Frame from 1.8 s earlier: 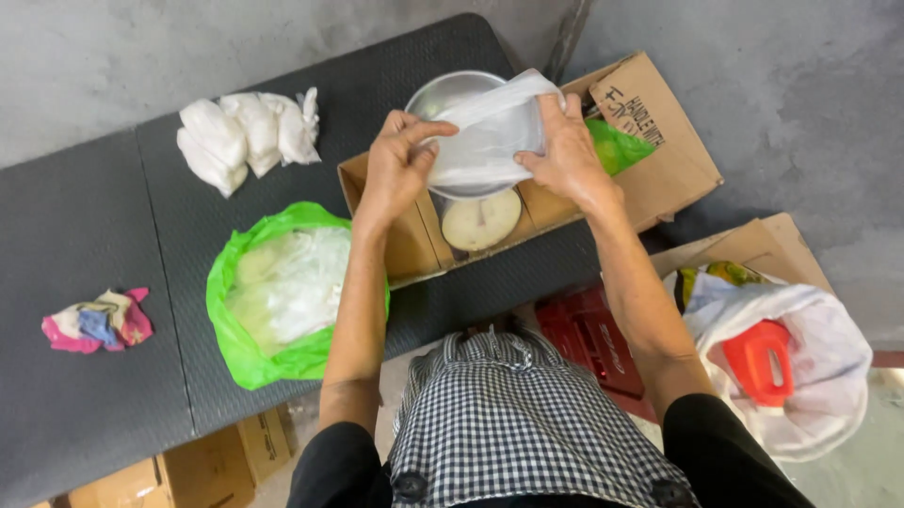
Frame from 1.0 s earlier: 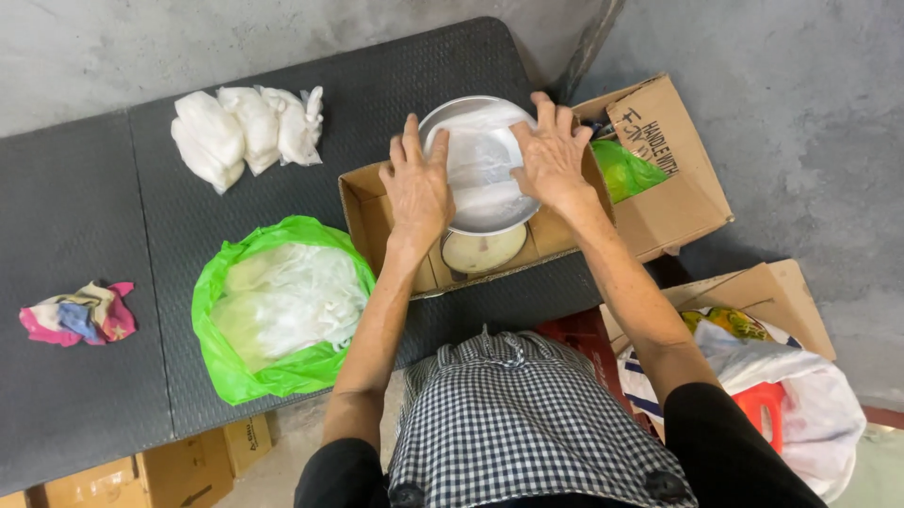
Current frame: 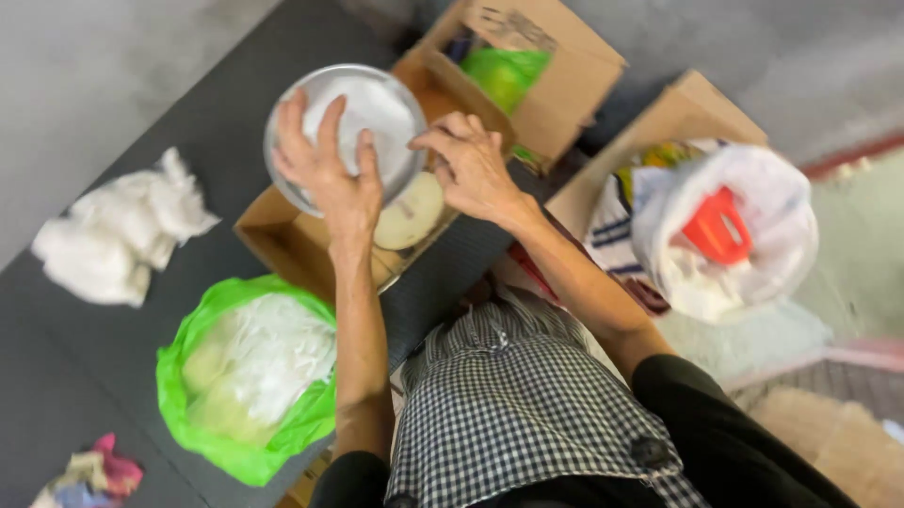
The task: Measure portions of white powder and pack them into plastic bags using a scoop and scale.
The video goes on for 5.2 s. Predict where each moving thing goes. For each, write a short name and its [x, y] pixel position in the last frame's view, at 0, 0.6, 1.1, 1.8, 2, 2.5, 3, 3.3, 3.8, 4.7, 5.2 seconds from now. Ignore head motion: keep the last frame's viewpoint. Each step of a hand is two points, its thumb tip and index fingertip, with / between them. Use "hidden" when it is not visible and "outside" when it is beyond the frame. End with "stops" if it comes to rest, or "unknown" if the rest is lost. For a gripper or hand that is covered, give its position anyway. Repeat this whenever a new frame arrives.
red plastic scoop: [718, 227] [718, 227] [704, 223] [722, 209] [755, 200] [789, 206] [743, 227] [741, 232] [714, 229] [752, 233] [708, 205]
white sack of powder: [720, 233] [720, 233] [720, 233] [759, 238] [787, 231] [888, 204] [795, 243] [848, 237] [868, 240] [826, 238] [837, 245]
left hand: [369, 136]/[342, 101] [623, 271]/[624, 250] [641, 294]/[633, 271] [683, 267]/[635, 241] [705, 259]/[652, 237] [782, 181]/[771, 155] [663, 260]/[641, 241] [699, 242]/[675, 216] [719, 242]/[685, 221] [666, 235]/[642, 218] [680, 234]/[647, 225]
right hand: [445, 170]/[416, 149] [717, 289]/[710, 271] [723, 270]/[734, 249] [736, 231]/[761, 199] [780, 221]/[802, 190] [817, 222]/[835, 192] [774, 240]/[780, 210] [763, 249]/[772, 227] [734, 243]/[738, 220] [785, 255]/[802, 229] [732, 223]/[753, 206]

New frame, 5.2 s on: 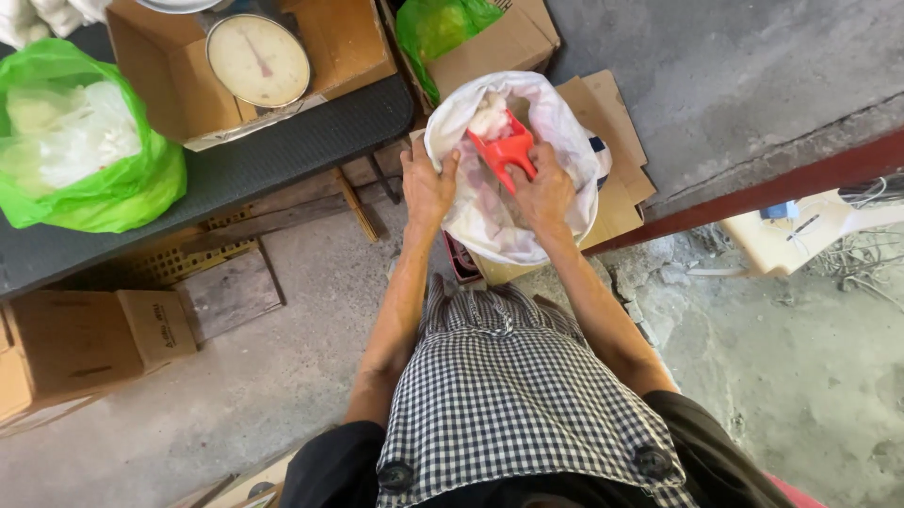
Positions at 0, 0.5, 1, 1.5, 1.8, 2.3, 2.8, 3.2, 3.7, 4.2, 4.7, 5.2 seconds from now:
red plastic scoop: [504, 148] [503, 185] [502, 185] [520, 174] [523, 181] [528, 181] [535, 176] [504, 161] [353, 82] outside outside outside
white sack of powder: [511, 167] [517, 172] [513, 173] [530, 174] [517, 174] [505, 172] [491, 184] [504, 182] stops
left hand: [457, 157]/[430, 137] [438, 157]/[426, 135] [430, 160]/[419, 140] [453, 170]/[450, 132] [442, 154]/[421, 122] [427, 147]/[427, 125] [444, 197]/[452, 180] [417, 197]/[406, 168] [273, 185]/[256, 165] [134, 40]/[109, 20] outside outside
right hand: [509, 167]/[531, 156] [513, 207]/[532, 193] [511, 206]/[530, 193] [529, 194]/[551, 186] [535, 203]/[557, 191] [541, 203]/[564, 193] [548, 197]/[573, 185] [520, 183]/[542, 171] [380, 91]/[396, 67] outside outside outside

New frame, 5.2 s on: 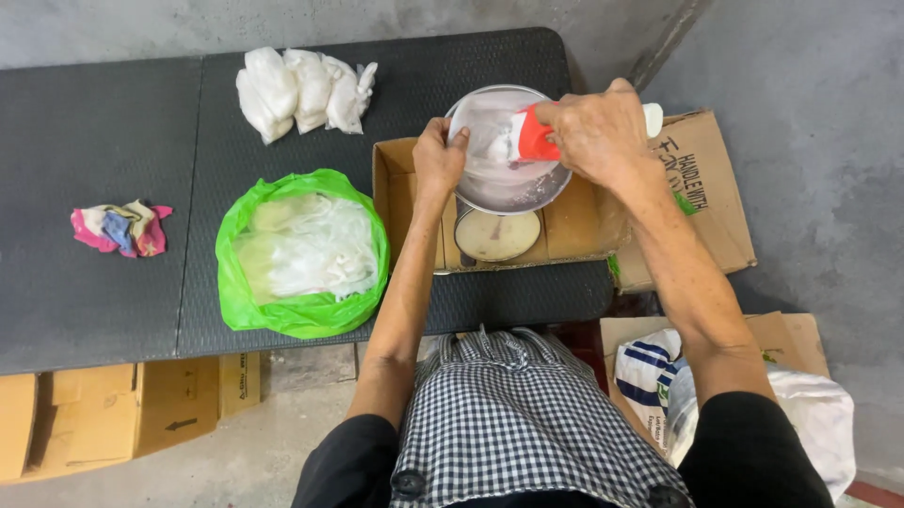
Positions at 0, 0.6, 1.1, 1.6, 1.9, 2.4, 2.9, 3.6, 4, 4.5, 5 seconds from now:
small clear plastic bag: [492, 141] [482, 136] [491, 141] [515, 141] [528, 145] stops
red plastic scoop: [534, 135] [506, 139] [528, 130] [586, 134] [652, 184] [848, 482] [757, 428] [760, 403] [766, 408] [779, 420] [779, 431]
white sack of powder: [763, 416] [763, 416] [763, 416] [763, 416] [763, 416] [763, 416] [750, 408] [753, 407] [756, 412] [745, 399] [705, 380]
left hand: [464, 128]/[455, 126] [465, 122]/[461, 113] [464, 131]/[460, 116] [488, 138]/[464, 103] [529, 170]/[510, 136] [633, 342]/[627, 318] [684, 405]/[664, 357] [683, 398]/[686, 349] [700, 403]/[697, 358] [691, 398]/[671, 361] [642, 389]/[625, 352]
right hand: [553, 132]/[544, 123] [526, 130]/[518, 131] [549, 125]/[549, 110] [610, 147]/[626, 134] [678, 219]/[706, 217] outside [751, 452]/[777, 451] [762, 427]/[766, 416] [765, 429]/[788, 427] [791, 445]/[816, 448] [798, 457]/[822, 460]

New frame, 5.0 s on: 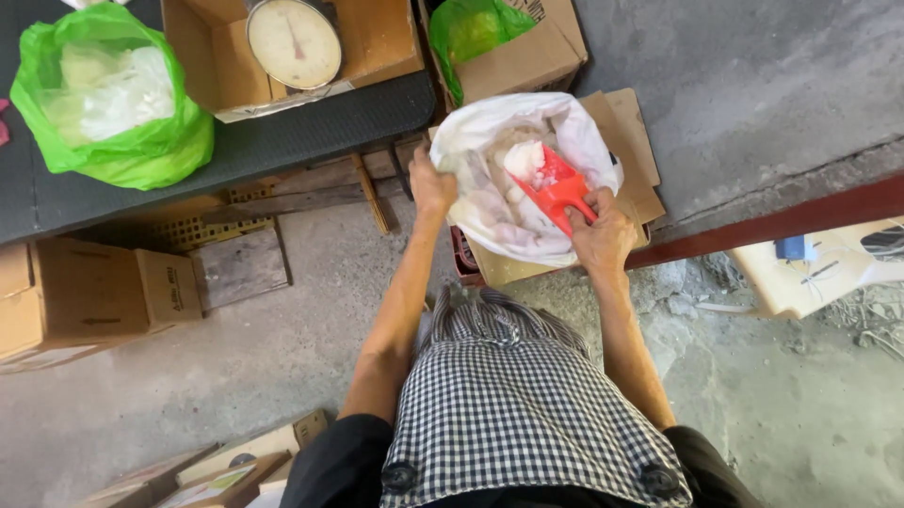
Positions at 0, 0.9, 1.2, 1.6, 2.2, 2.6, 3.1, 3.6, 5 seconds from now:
red plastic scoop: [551, 183] [558, 183] [562, 166] [547, 156] [400, 75] outside outside outside outside
white sack of powder: [523, 176] [519, 178] [526, 179] [555, 181] stops
left hand: [448, 181]/[432, 148] [478, 180]/[478, 176] [479, 173]/[464, 160] [462, 180]/[454, 146] [338, 148]/[320, 123] [269, 57]/[251, 35] outside outside outside
right hand: [569, 206]/[587, 204] [573, 206]/[594, 203] [581, 194]/[602, 190] [568, 181]/[589, 177] [434, 79]/[447, 65] outside outside outside outside

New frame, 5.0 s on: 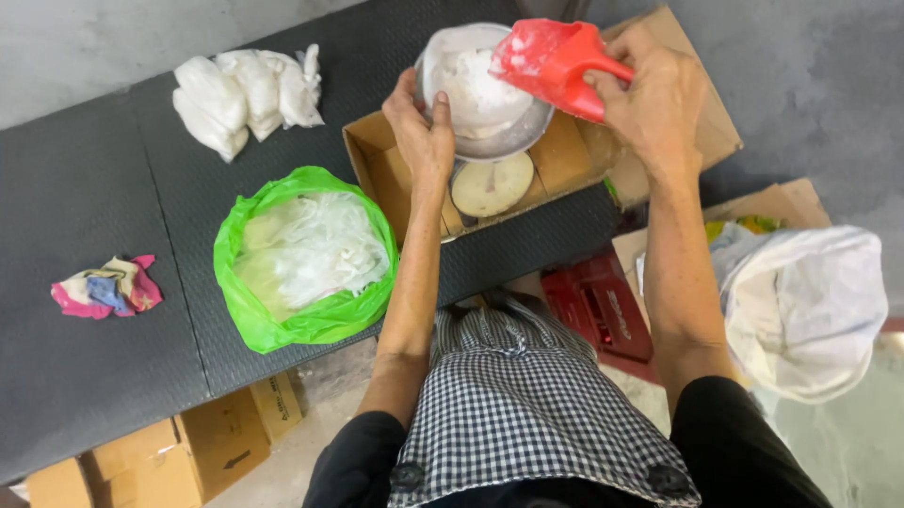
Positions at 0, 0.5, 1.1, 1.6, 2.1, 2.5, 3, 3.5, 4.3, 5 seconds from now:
small clear plastic bag: [472, 85] [533, 108] stops
red plastic scoop: [558, 65] [735, 157] [849, 342] [791, 319] [767, 309] [763, 307] [825, 341] [842, 347] [856, 348] [903, 327]
white sack of powder: [798, 310] [798, 310] [798, 310] [789, 290] [809, 294] [802, 305] [791, 305] [732, 291] [770, 315] [805, 311]
left hand: [440, 95]/[410, 70] [537, 161]/[519, 134] [727, 309]/[719, 284] [741, 335]/[702, 281] [741, 337]/[728, 285] [743, 339]/[721, 300] [752, 352]/[713, 329] [674, 335]/[642, 319] [787, 373]/[786, 366] [760, 366]/[742, 343]
right hand: [596, 75]/[611, 58] [786, 190]/[821, 188] [878, 363]/[903, 361] [804, 328]/[811, 323] [772, 325]/[785, 313] [775, 315]/[787, 303] [846, 355]/[866, 351] [866, 363]/[890, 358] [883, 365]/outside outside

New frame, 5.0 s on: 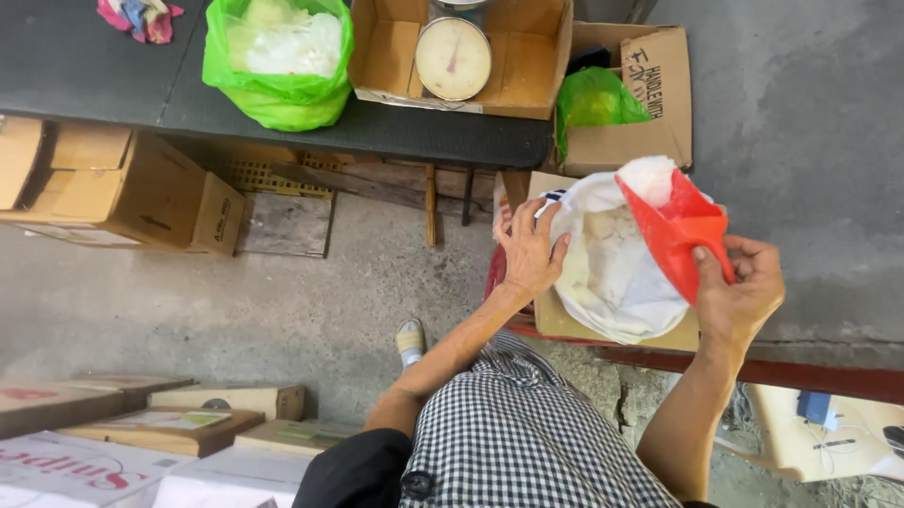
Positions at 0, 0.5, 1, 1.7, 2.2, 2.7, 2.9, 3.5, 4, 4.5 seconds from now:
red plastic scoop: [678, 226] [575, 105] outside outside outside outside outside outside [711, 192] [652, 250]
left hand: [564, 240]/[554, 207] [454, 181]/[443, 156] [412, 93]/[402, 70] outside outside outside outside outside [584, 128]/[594, 104] [628, 272]/[652, 235]
right hand: [699, 251]/[725, 245] [604, 123]/[625, 109] outside outside outside outside outside outside [737, 229]/[751, 232] [670, 273]/[670, 263]

